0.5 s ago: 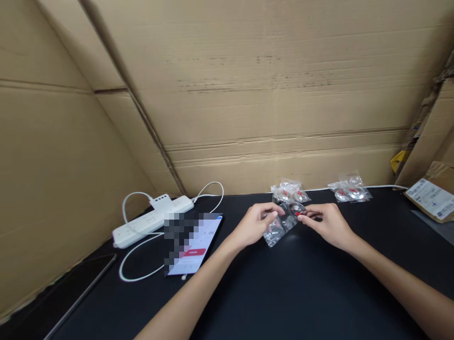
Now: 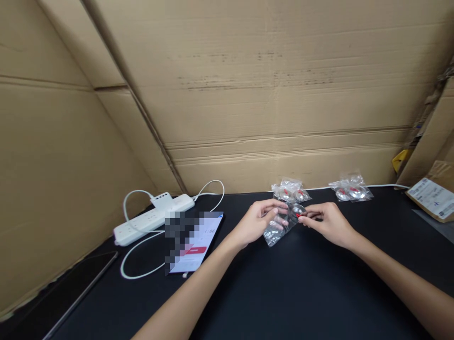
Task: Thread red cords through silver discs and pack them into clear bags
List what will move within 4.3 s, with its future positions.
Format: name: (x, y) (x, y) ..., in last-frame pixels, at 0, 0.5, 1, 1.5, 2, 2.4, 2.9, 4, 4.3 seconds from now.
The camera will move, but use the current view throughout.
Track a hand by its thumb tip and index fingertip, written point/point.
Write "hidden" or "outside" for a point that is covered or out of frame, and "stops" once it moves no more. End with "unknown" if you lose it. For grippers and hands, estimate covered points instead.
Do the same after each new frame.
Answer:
clear plastic bag: (279, 227) (282, 236) (289, 237) (292, 234) (300, 224) (295, 223) (295, 223) (296, 224) (301, 228)
pair of silver discs with red cords: (298, 212) (293, 222) (292, 222) (297, 222) (299, 226) (295, 226) (295, 227) (296, 228) (300, 230)
left hand: (285, 208)/(291, 208) (293, 227)/(298, 214) (301, 223)/(299, 212) (299, 216)/(290, 213) (292, 209)/(287, 203) (292, 213)/(291, 213) (288, 210)/(288, 208) (289, 211)/(285, 210) (295, 216)/(291, 209)
right hand: (300, 219)/(301, 224) (298, 228)/(298, 230) (296, 224)/(296, 219) (302, 209)/(299, 207) (301, 210)/(303, 212) (303, 208)/(306, 207) (304, 207)/(307, 203) (306, 206)/(307, 205) (299, 214)/(300, 214)

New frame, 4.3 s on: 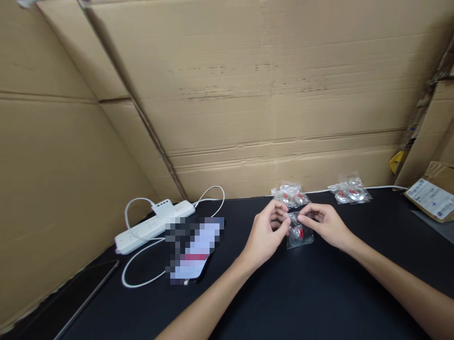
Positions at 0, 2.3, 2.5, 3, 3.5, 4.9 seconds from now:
clear plastic bag: (300, 231) (291, 233) (289, 229) (309, 200) (346, 190) (338, 185)
pair of silver discs with red cords: (299, 233) (294, 239) (292, 233) (310, 204) (347, 193) hidden
left hand: (294, 220)/(290, 213) (287, 221)/(290, 226) (288, 215)/(289, 220) (287, 209)/(289, 209) (288, 216)/(290, 223) (287, 220)/(290, 223)
right hand: (299, 217)/(299, 218) (330, 275)/(309, 253) (299, 203)/(295, 196) (312, 200)/(314, 200) (344, 188)/(347, 185) (306, 211)/(304, 203)

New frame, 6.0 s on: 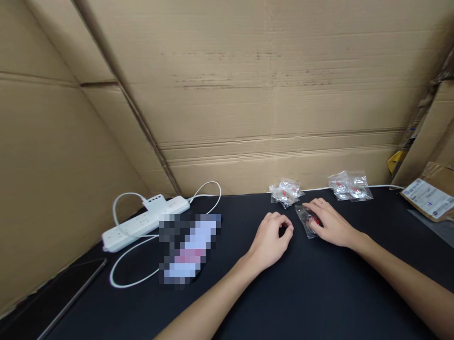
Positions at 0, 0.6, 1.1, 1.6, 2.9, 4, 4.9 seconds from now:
clear plastic bag: (307, 219) (300, 216) (293, 216) (285, 218) (269, 210) (254, 216) (254, 216)
silver disc: hidden (296, 219) (298, 221) (297, 219) (304, 220) (294, 232) (289, 234)
silver disc: hidden hidden hidden (299, 220) (307, 221) (323, 217) (319, 218)
red cord: (316, 220) (307, 214) (299, 219) (302, 218) (304, 220) hidden (321, 220)
left hand: (290, 227)/(294, 230) (305, 230)/(303, 224) (293, 213)/(290, 231) (290, 212)/(291, 218) (269, 206)/(264, 208) (293, 232)/(301, 229) (285, 229)/(287, 228)
right hand: (311, 220)/(301, 208) (309, 203)/(314, 202) (302, 208)/(297, 216) (300, 217)/(302, 217) (301, 214)/(301, 218) (298, 231)/(297, 237) (325, 213)/(321, 216)

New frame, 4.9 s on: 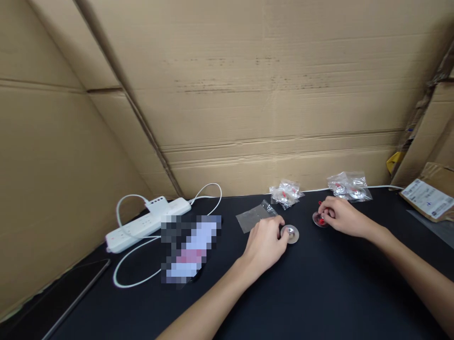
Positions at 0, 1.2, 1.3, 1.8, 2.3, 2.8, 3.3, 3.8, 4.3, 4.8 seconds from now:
silver disc: (289, 234) (292, 236) (292, 236) (293, 236) (291, 236) (288, 231) (284, 224) (292, 224) (295, 223) (298, 223)
red cord: (321, 221) (318, 216) (318, 217) (316, 217) (314, 217) (312, 208) (304, 213) (302, 222) (295, 218) (304, 222)
red cord: hidden hidden hidden hidden hidden (316, 216) (307, 241) stops
left hand: (286, 230)/(287, 229) (288, 230)/(288, 232) (288, 230)/(288, 232) (288, 232)/(288, 232) (289, 230)/(287, 230) (286, 229)/(286, 230) (285, 223)/(286, 219) (291, 221)/(300, 222) (297, 218)/(303, 221) (301, 223)/(301, 216)
right hand: (325, 214)/(321, 216) (314, 215)/(321, 225) (312, 216)/(318, 228) (315, 216)/(321, 227) (309, 218)/(309, 224) (313, 218)/(309, 223) (308, 220)/(300, 221) (300, 224)/(295, 225) stops

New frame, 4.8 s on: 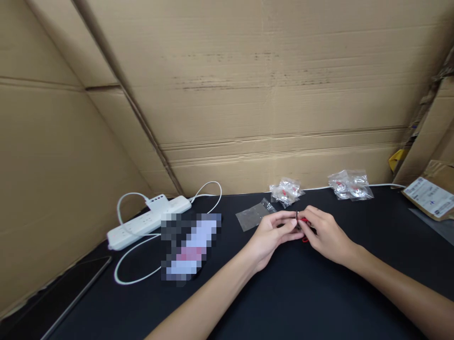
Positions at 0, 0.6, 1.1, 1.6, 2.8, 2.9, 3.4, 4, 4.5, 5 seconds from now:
silver disc: (297, 222) (294, 220) (294, 221) (299, 222) (282, 224) (282, 227) (284, 230) (284, 230) (283, 229) hidden
silver disc: (313, 223) (313, 223) (313, 223) (313, 223) hidden hidden (314, 221) (308, 223) (297, 240) (298, 241)
red cord: (304, 220) (304, 219) (303, 219) (295, 224) (280, 225) (281, 228) (283, 231) hidden hidden hidden
red cord: (305, 240) (305, 240) (305, 240) (305, 240) (305, 240) (306, 240) (316, 211) (318, 213) (302, 213) (297, 220)
left hand: (299, 221)/(300, 215) (297, 220)/(293, 218) (297, 223)/(295, 220) (298, 223)/(296, 223) (280, 219)/(282, 223) (280, 221)/(282, 225) (279, 223)/(283, 227) (285, 217)/(286, 214) (287, 219)/(292, 221) (300, 243)/(298, 240)
right hand: (302, 221)/(296, 226) (299, 220)/(296, 223) (298, 220)/(296, 223) (294, 232)/(290, 215) (306, 237)/(306, 235) (307, 240)/(308, 239) (318, 212)/(317, 214) (311, 216)/(312, 219) (303, 215)/(297, 219) (301, 221)/(294, 219)

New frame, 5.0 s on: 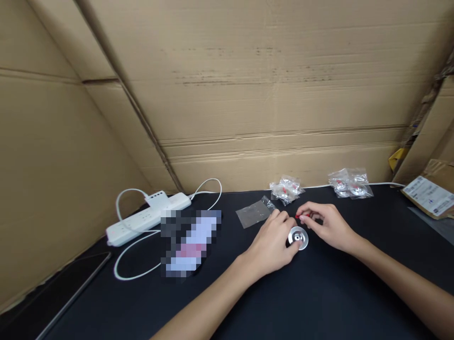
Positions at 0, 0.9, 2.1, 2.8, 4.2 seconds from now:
silver disc: (299, 238) (293, 221) (295, 218) stops
left hand: (300, 240)/(298, 237) (296, 220)/(300, 221) (296, 225)/(302, 221) (297, 217)/(295, 214) (295, 212)/(291, 214)

